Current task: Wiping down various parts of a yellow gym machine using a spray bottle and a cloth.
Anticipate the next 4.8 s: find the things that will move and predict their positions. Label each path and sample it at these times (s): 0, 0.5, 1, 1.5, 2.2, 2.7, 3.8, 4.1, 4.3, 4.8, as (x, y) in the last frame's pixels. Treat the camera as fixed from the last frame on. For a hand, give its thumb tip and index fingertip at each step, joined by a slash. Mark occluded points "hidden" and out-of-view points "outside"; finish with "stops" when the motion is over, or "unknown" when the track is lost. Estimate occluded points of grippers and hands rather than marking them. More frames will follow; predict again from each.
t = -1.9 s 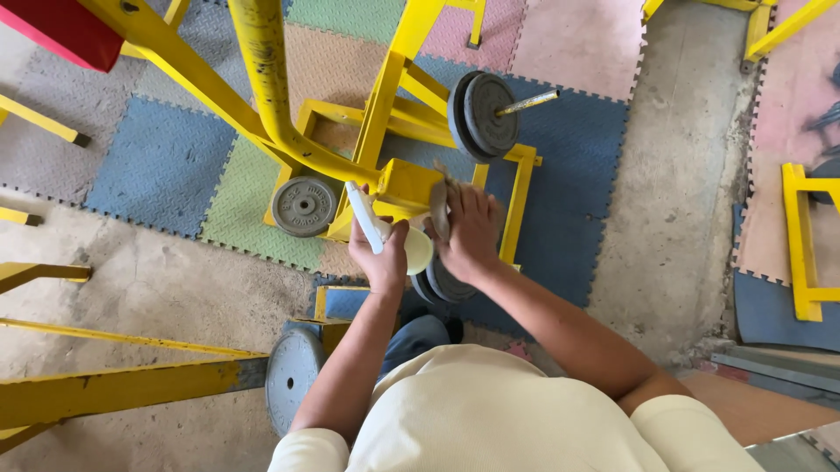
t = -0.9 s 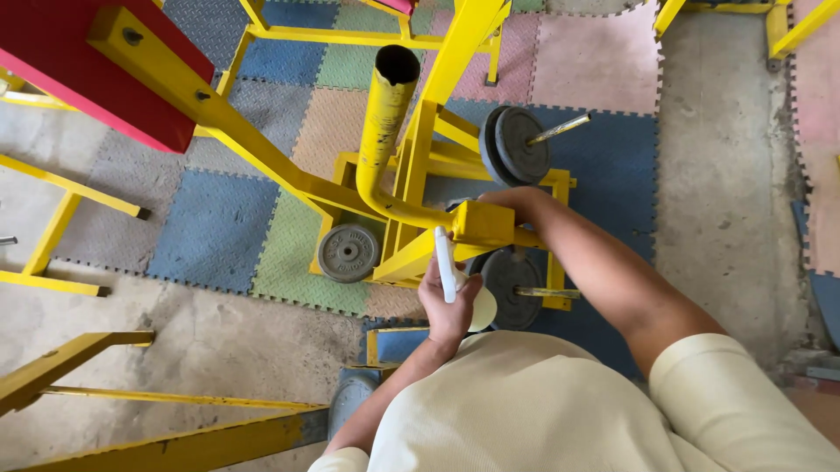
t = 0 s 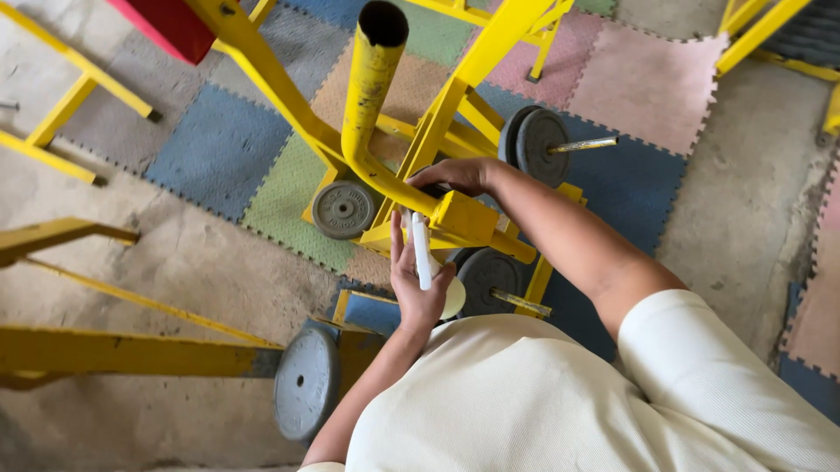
spray bottle with white trigger head: (434, 273) (450, 279) (468, 282) (499, 299) (498, 319) (461, 298) (419, 266) (418, 262) (419, 262) (369, 246)
gray and dark navy cleaning cloth: (427, 190) (451, 179) (494, 241) (502, 245) (484, 248) (529, 253) (414, 192) (390, 185) (358, 161) (341, 103)
left hand: (450, 269)/(427, 220) (464, 268)/(435, 226) (484, 269)/(441, 238) (512, 290)/(469, 256) (510, 309)/(464, 283) (470, 285)/(429, 257) (429, 277)/(424, 231) (424, 278)/(425, 232) (423, 279)/(427, 231) (389, 251)/(374, 201)
right hand: (412, 183)/(406, 201) (461, 187)/(443, 192) (494, 271)/(496, 234) (492, 248)/(481, 238) (495, 259)/(493, 227) (527, 226)/(510, 237) (406, 164)/(397, 191) (377, 148)/(367, 167) (353, 111)/(346, 145) (358, 23)/(332, 93)

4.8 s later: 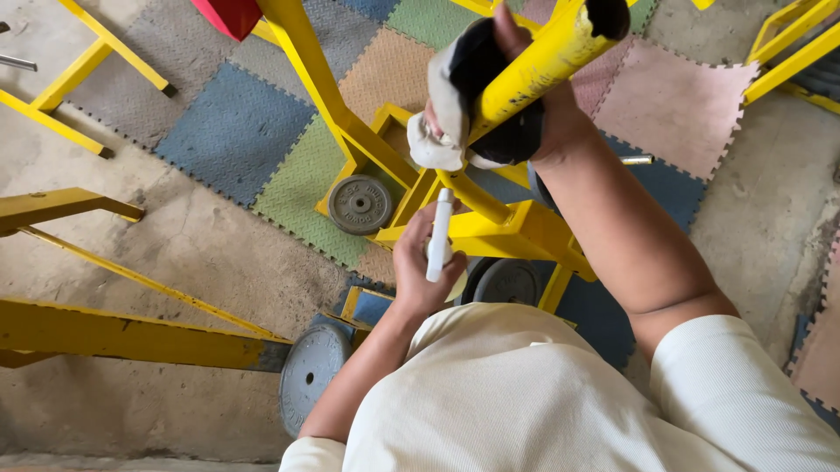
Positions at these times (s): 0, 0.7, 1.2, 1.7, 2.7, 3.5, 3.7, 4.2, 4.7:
spray bottle with white trigger head: (442, 252) (470, 244) (472, 264) (479, 288) (504, 305) (488, 294) (486, 292) (505, 294) (539, 297)
gray and dark navy cleaning cloth: (466, 98) (565, 69) (458, 112) (486, 212) (531, 192) (508, 261) (520, 260) (519, 262) (547, 208)
left hand: (462, 259)/(454, 204) (490, 239)/(467, 184) (490, 254)/(454, 205) (494, 278)/(453, 236) (515, 298)/(487, 252) (500, 289)/(473, 239) (500, 291)/(473, 240) (519, 288)/(490, 241) (553, 289)/(505, 242)
right hand: (504, 13)/(461, 86) (591, 50)/(558, 10) (447, 150)/(422, 125) (513, 229)/(491, 230) (542, 193)/(519, 198) (518, 217)/(491, 217) (534, 206)/(503, 205) (538, 200)/(510, 202) (564, 204)/(526, 199)

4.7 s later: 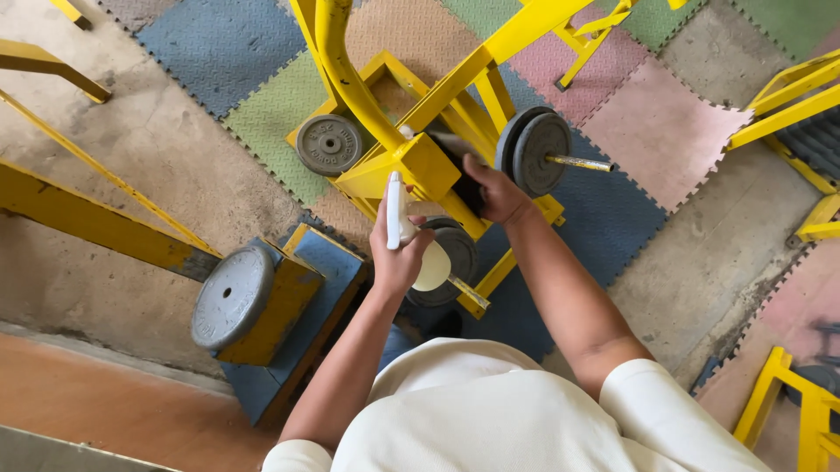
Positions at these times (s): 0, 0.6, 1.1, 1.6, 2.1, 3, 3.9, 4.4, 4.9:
spray bottle with white trigger head: (413, 239) (385, 237) (348, 223) (333, 201) (342, 191) (337, 182) (302, 180) (285, 180) (297, 185)
gray and dark navy cleaning cloth: (453, 160) (447, 157) (437, 218) (415, 212) (393, 207) (381, 233) (384, 190) (375, 159) (380, 173)
left hand: (428, 235)/(394, 177) (400, 232)/(385, 185) (365, 219)/(360, 168) (353, 206)/(358, 154) (360, 195)/(365, 152) (351, 182)/(364, 147) (315, 187)/(327, 141) (300, 189)/(310, 144) (311, 189)/(323, 148)
right hand: (466, 158)/(440, 148) (469, 153)/(445, 150) (461, 170)/(442, 159) (478, 172)/(462, 163) (432, 183)/(419, 168) (382, 214)/(389, 206) (382, 208)/(368, 189) (353, 191)/(362, 172) (377, 163)/(359, 158)

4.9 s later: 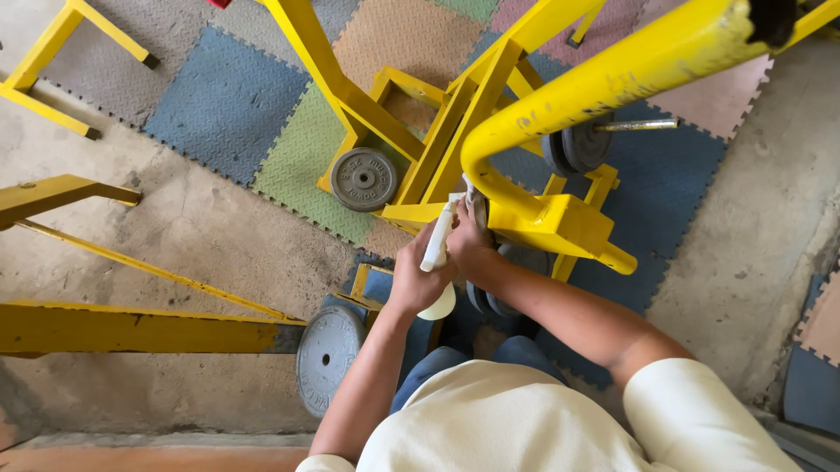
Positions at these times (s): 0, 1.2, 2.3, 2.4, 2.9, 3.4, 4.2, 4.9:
spray bottle with white trigger head: (436, 265) (511, 290) (530, 280) (532, 280) (532, 285) (541, 286) (486, 271) (462, 262)
gray and dark navy cleaning cloth: (472, 210) (509, 204) (504, 183) (525, 183) (583, 207) (546, 208) (562, 194) (487, 206)
left hand: (452, 265)/(449, 219) (527, 297)/(515, 241) (542, 273)/(506, 231) (542, 273)/(507, 229) (545, 265)/(505, 238) (559, 275)/(522, 231) (502, 261)/(480, 214) (476, 264)/(468, 213)
right hand: (470, 201)/(444, 200) (523, 171)/(490, 181) (494, 193)/(473, 206) (520, 189)/(497, 205) (584, 281)/(565, 237) (562, 231)/(558, 181) (578, 197)/(531, 178) (527, 190)/(503, 178)

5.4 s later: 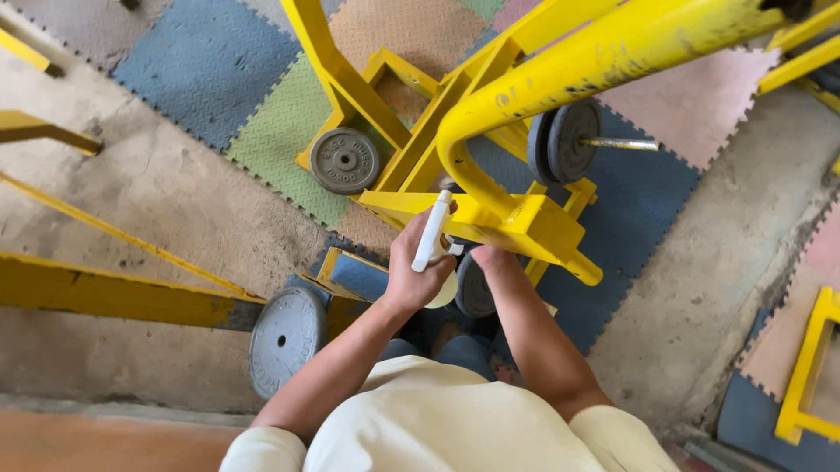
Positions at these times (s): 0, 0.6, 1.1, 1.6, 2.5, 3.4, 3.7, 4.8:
spray bottle with white trigger head: (436, 257) (426, 246) (437, 269) (444, 288) (524, 323) (573, 331) (643, 345) (709, 324)
gray and dark navy cleaning cloth: (459, 246) (478, 267) (611, 301) (515, 225) (537, 261) (581, 282) (708, 280) (764, 269)
left hand: (450, 259)/(451, 204) (442, 246)/(443, 201) (452, 271)/(460, 217) (462, 296)/(454, 238) (538, 330)/(537, 272) (588, 327)/(562, 282) (655, 346)/(644, 295) (724, 326)/(734, 295)
right hand: (492, 212)/(475, 195) (492, 260)/(495, 242) (592, 349)/(607, 308) (496, 247)/(534, 196) (526, 279)/(521, 254) (580, 295)/(584, 261) (737, 286)/(685, 268) (810, 272)/(757, 258)

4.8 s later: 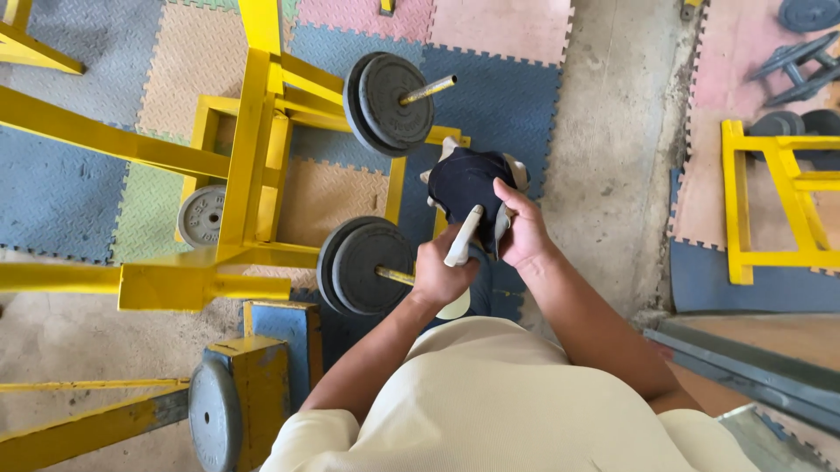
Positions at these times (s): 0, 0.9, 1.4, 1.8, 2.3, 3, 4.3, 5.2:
spray bottle with white trigger head: (458, 262) (455, 48) outside outside outside outside outside outside
gray and dark navy cleaning cloth: (472, 190) outside outside outside outside outside outside outside
left hand: (471, 258)/(471, 224) (471, 42)/(457, 20) outside outside outside outside outside outside
right hand: (503, 177)/(470, 180) outside outside outside outside outside outside outside

